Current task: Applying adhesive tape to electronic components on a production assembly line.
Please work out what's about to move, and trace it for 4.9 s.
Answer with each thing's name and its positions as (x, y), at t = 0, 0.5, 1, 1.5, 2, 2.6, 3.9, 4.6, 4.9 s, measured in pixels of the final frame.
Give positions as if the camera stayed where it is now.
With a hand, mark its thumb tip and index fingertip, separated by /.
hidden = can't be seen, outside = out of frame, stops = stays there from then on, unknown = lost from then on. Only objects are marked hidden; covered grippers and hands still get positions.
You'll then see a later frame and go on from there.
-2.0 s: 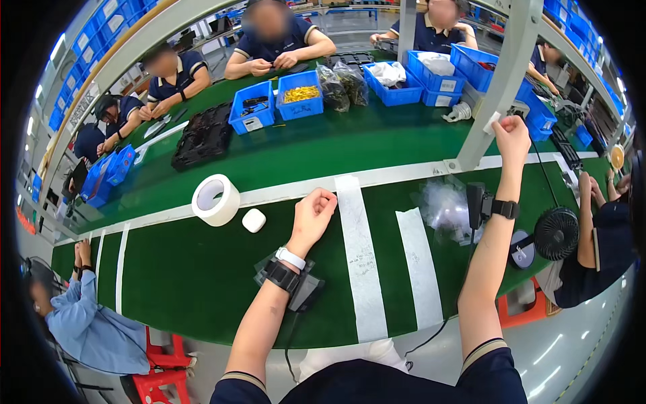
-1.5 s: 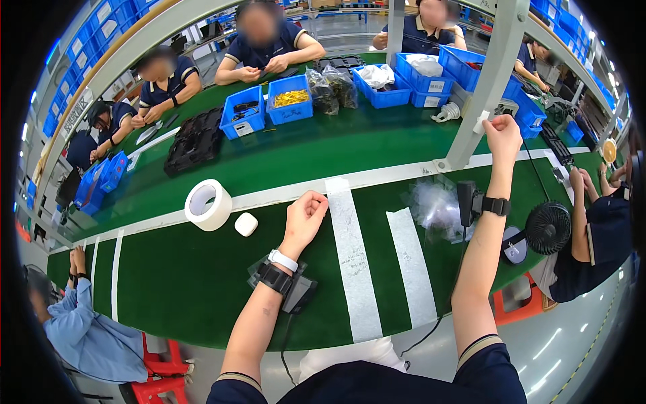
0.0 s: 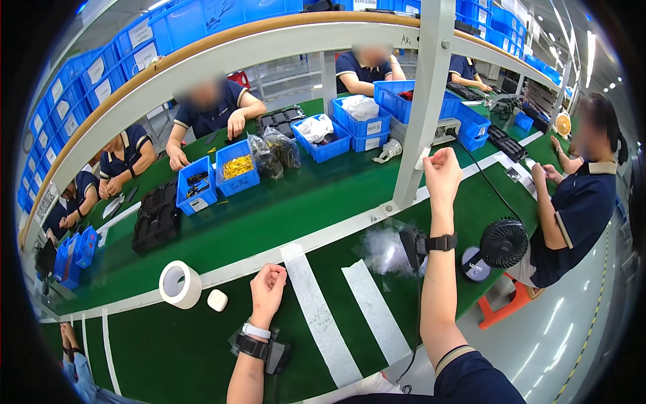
small piece of white tape: (423, 159) (423, 158) (426, 158) (426, 159) (424, 158) (426, 157) (422, 153) (422, 153) (426, 146)

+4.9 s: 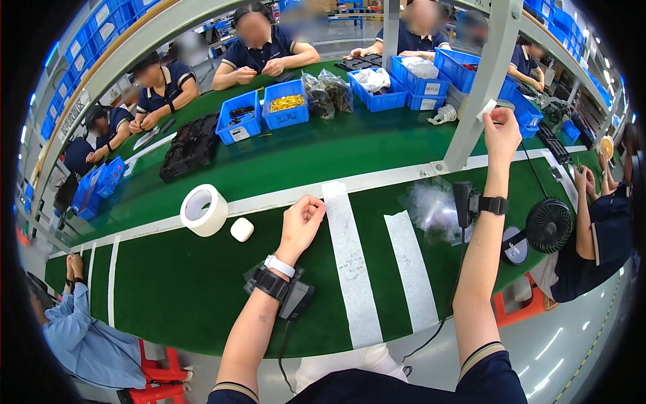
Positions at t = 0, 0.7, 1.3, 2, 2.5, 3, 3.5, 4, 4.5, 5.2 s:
right hand: (488, 113)/(494, 113) (482, 112)/(489, 108) (475, 115)/(492, 109) (488, 116)/(542, 75) (352, 229)/(326, 205) (397, 217)/(373, 147) (467, 182)/(443, 81) (489, 116)/(511, 104) (467, 113)/(490, 98) (471, 110)/(496, 101)

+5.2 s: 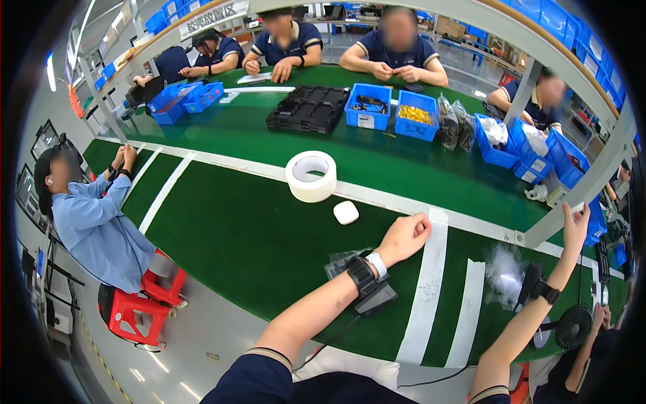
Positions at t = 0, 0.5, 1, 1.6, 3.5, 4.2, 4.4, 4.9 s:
small piece of white tape: (576, 208) (580, 209) (582, 210) (581, 216) (587, 217) (580, 216) (577, 212) (584, 213)
right hand: (563, 203)/(582, 203) (564, 205)/(585, 207) (570, 207)/(584, 202) (579, 213)/(586, 214) (573, 214)/(580, 215) (577, 213)/(584, 216) (574, 211)/(578, 212) (580, 215)/(586, 216)

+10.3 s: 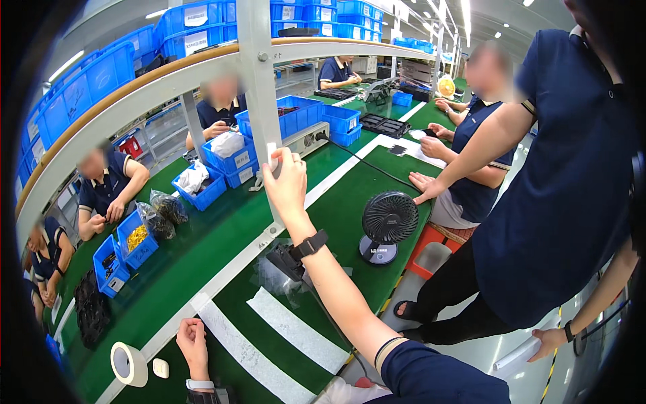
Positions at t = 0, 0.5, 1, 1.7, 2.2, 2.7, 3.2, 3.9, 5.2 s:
right hand: (272, 164)/(279, 157) (271, 163)/(278, 157) (272, 161)/(278, 154) (272, 162)/(278, 155) (271, 160)/(277, 154) (272, 160)/(278, 151) (271, 160)/(276, 151) (268, 162)/(273, 153) (263, 164)/(280, 141)

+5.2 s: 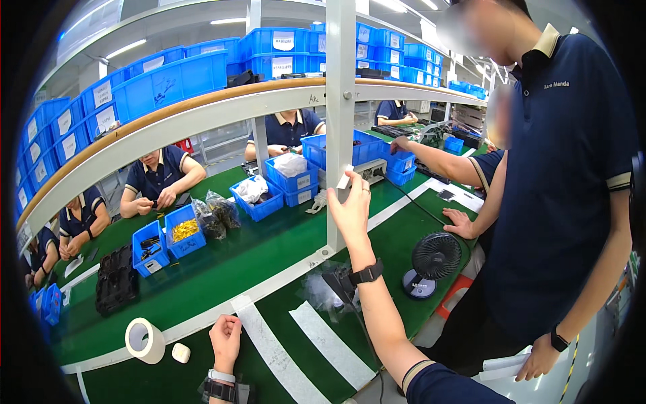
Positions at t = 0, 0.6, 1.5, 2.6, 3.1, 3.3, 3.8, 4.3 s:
right hand: (332, 190)/(350, 173) (327, 192)/(343, 174) (323, 193)/(337, 174) (331, 189)/(345, 175) stops

